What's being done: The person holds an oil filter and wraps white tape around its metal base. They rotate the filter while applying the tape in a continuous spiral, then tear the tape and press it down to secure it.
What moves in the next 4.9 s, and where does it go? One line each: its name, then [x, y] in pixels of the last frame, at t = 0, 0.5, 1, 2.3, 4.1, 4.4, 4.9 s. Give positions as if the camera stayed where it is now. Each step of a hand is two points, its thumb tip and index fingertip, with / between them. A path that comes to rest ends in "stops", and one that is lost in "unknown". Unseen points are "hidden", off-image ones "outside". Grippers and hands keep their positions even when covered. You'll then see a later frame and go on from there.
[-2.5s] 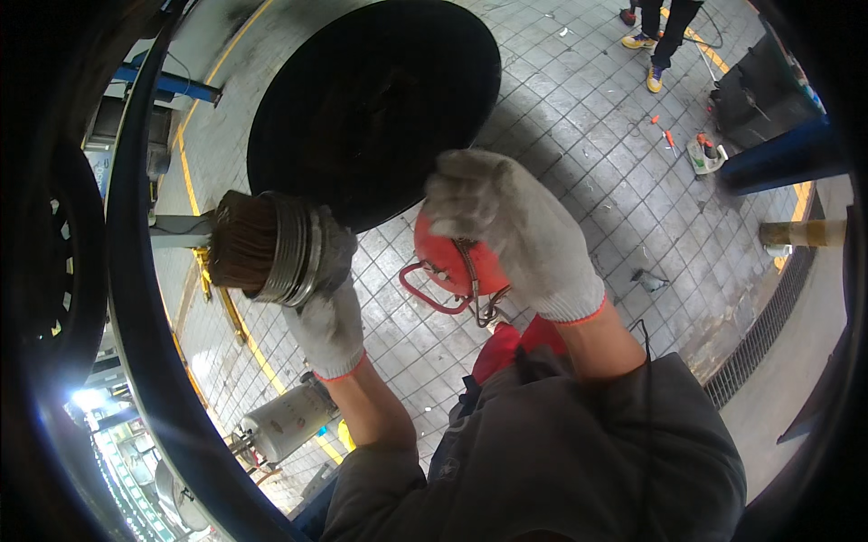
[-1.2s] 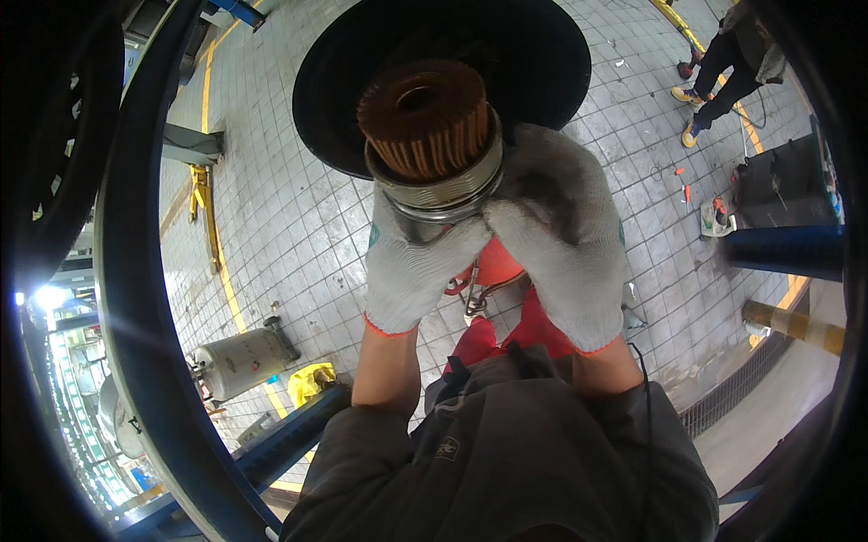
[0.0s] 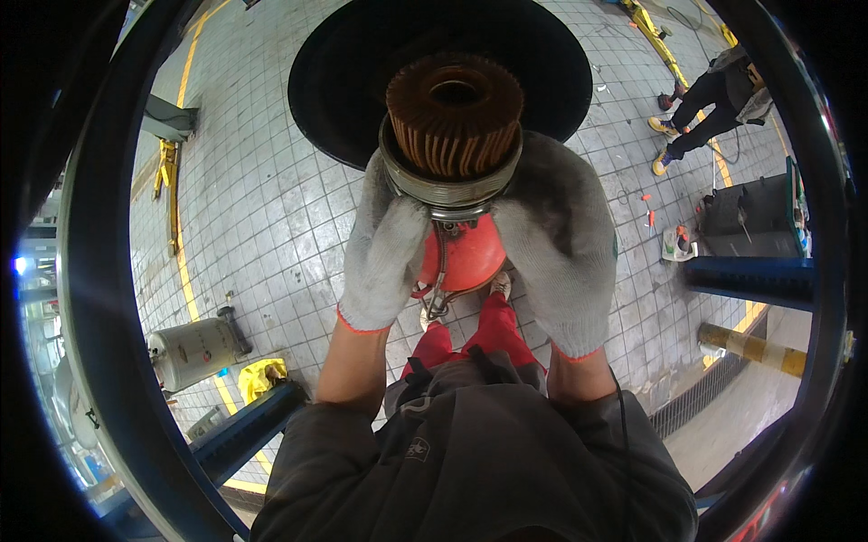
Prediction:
brown pleated oil filter with metal base: [454, 138] [424, 154] [431, 168] [448, 194] [566, 321] [597, 341] [609, 372]
left hand: [413, 204]/[402, 135] [415, 223]/[398, 161] [397, 245]/[403, 162] [439, 251]/[410, 173] [540, 339]/[554, 271] [575, 361]/[601, 302] [589, 385]/[623, 349]
right hand: [497, 209]/[526, 141] [483, 233]/[525, 156] [485, 253]/[542, 160] [492, 274]/[539, 183] [581, 367]/[608, 326] [619, 373]/[625, 345] [617, 390]/[626, 378]

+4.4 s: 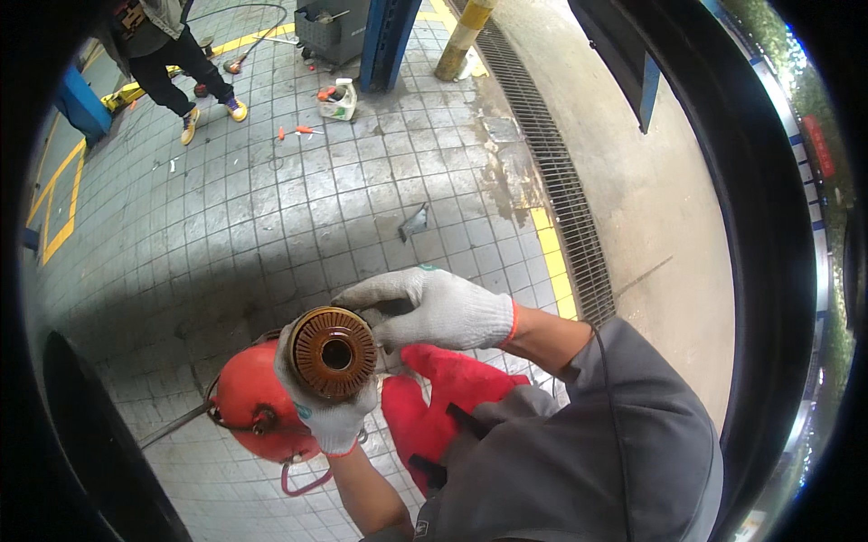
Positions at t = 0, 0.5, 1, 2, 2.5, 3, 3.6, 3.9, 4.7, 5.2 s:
brown pleated oil filter with metal base: [332, 354] [419, 270] [517, 265] [691, 201] [720, 145] [721, 112] [678, 62] [653, 24] outside outside
left hand: [371, 365]/[284, 334] [437, 296]/[389, 247] [519, 287]/[503, 245] [689, 214]/[674, 203] [709, 157]/[707, 147] [721, 116]/[709, 104] [677, 65]/[666, 60] [650, 25]/[642, 24] outside outside
right hand: [375, 335]/[345, 300] [445, 264]/[436, 238] [538, 266]/[532, 254] [702, 215]/[704, 206] [735, 156]/[730, 155] [725, 119]/[725, 120] [684, 71]/[685, 69] [660, 31]/[659, 29] outside outside

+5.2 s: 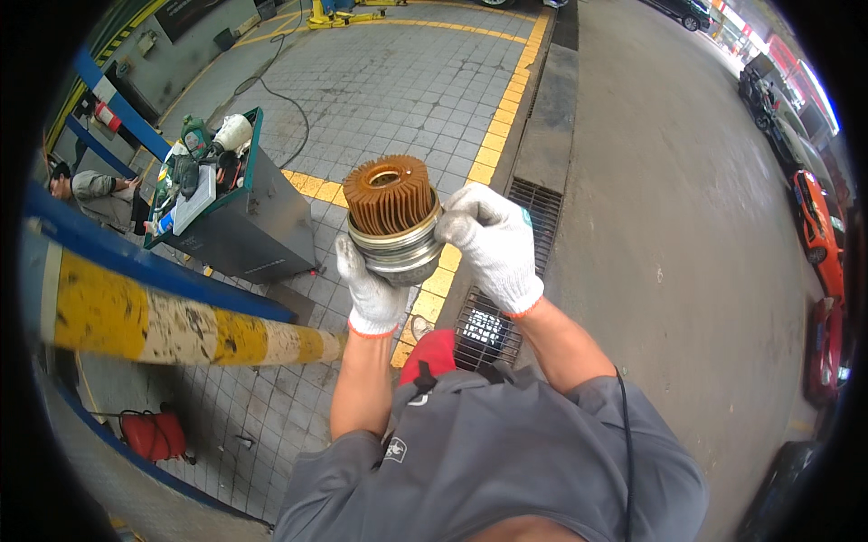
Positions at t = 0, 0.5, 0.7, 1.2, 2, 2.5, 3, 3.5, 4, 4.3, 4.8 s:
brown pleated oil filter with metal base: [395, 218] [337, 66] [321, 49] [283, 35] [264, 50] [278, 49] [261, 66] [213, 125] [185, 106] [193, 93] [166, 118]
left hand: [323, 237]/[370, 190] [313, 79]/[321, 72] [317, 55]/[295, 62] [296, 42]/[273, 53] [255, 58]/[250, 66] [251, 61]/[248, 68] [290, 76]/[242, 85] [244, 123]/[223, 135] [211, 93]/[202, 110] [219, 77]/[215, 101] [180, 107]/[176, 128]
right hand: [433, 222]/[443, 223] [366, 47]/[363, 54] [346, 32]/[340, 37] [299, 22]/[290, 28] [281, 31]/[261, 59] [299, 19]/[262, 57] [275, 40]/[255, 69] [222, 92]/[218, 112] [227, 90]/[220, 99] [240, 84]/[222, 88] [217, 86]/[201, 106]

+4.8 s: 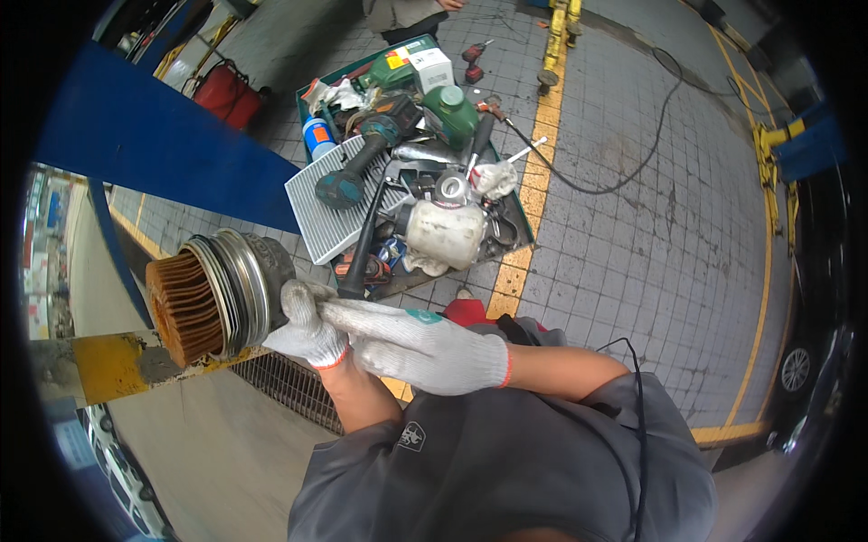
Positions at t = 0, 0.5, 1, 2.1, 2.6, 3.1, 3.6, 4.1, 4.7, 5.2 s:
brown pleated oil filter with metal base: [220, 297] [233, 312] [354, 292] [281, 298] [299, 279] [342, 199] [330, 212] [314, 227] [299, 215] [292, 213]
roll of white tape: [452, 187] [452, 187] [452, 187] [452, 187] [453, 186] [463, 214] [461, 222] [454, 223] [442, 210] [434, 207]
left hand: [278, 275]/[267, 264] [295, 299]/[316, 295] [409, 263]/[370, 279] [330, 290]/[290, 292] [362, 277]/[307, 278] [421, 208]/[381, 199] [419, 200]/[344, 193] [391, 215]/[342, 208] [368, 203]/[335, 205] [360, 195]/[314, 196]
right hand: [362, 359]/[327, 306] [528, 326]/[498, 320] [554, 237]/[540, 241] [463, 172]/[452, 168] [469, 197]/[457, 186] [494, 235]/[469, 221] [482, 233]/[437, 198] [476, 213]/[448, 204] [473, 209]/[471, 198] [481, 221]/[463, 189]

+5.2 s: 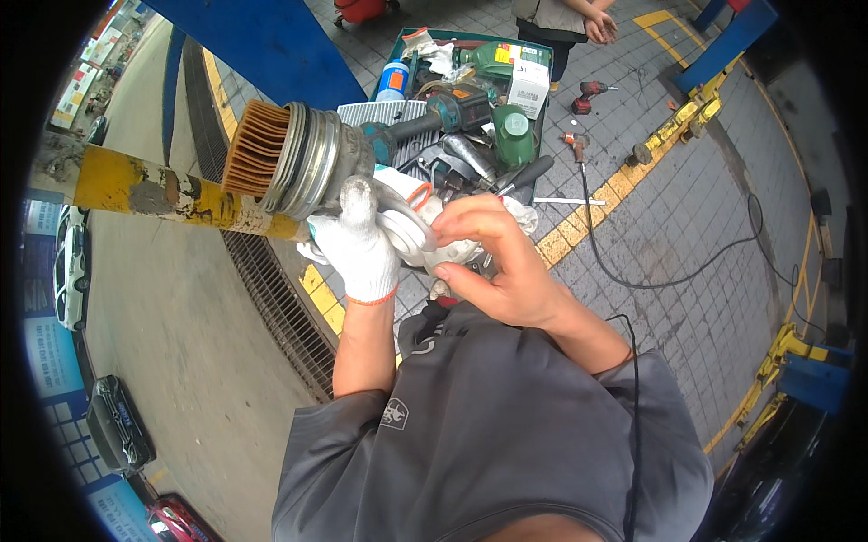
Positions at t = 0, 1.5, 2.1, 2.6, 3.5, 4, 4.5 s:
brown pleated oil filter with metal base: [296, 160] [419, 78] [427, 80] [432, 71] [440, 88] [443, 93] [434, 92]
roll of white tape: [406, 230] hidden [512, 131] [523, 141] [529, 156] [527, 173] [478, 162]
left hand: [353, 181]/[329, 150] [480, 136]/[391, 86] [479, 177]/[400, 92] [466, 154]/[371, 82] [431, 167]/[384, 84] [426, 171]/[410, 91] [468, 166]/[408, 97]
right hand: [441, 265]/[438, 231] [462, 131]/[448, 115] [462, 140]/[483, 60] [467, 149]/[485, 68] [457, 189]/[498, 116] [440, 211]/[516, 126] [416, 200]/[504, 134]

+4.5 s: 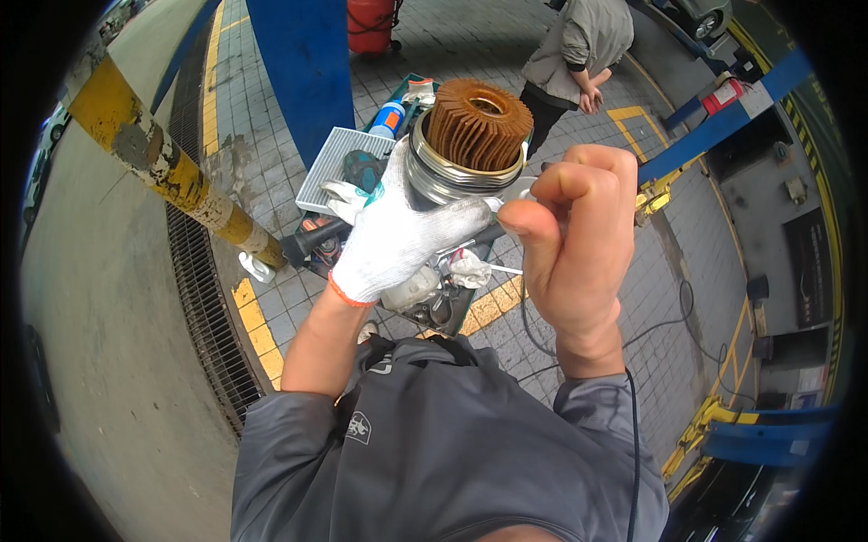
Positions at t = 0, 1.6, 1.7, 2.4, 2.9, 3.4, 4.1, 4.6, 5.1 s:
brown pleated oil filter with metal base: [469, 141] [410, 130] [412, 127] [430, 142] [406, 110] [390, 120] [351, 143] [401, 274] [387, 327]
roll of white tape: [529, 196] [551, 179] [557, 170] [554, 163] [588, 160] [560, 143] [464, 176] [564, 412] outside
left hand: [486, 205]/[439, 137] [395, 188]/[390, 147] [392, 187]/[393, 143] [363, 172]/[417, 111] [350, 163]/[395, 104] [319, 157]/[389, 98] [241, 153]/[353, 97] [248, 292]/[386, 186] [195, 353]/[364, 220]
right hand: [475, 212]/[542, 185] [511, 197]/[544, 170] [510, 192]/[541, 164] [498, 195]/[541, 146] [511, 209]/[571, 176] [479, 188]/[539, 156] [376, 216]/[447, 130] [451, 429]/[608, 288] outside

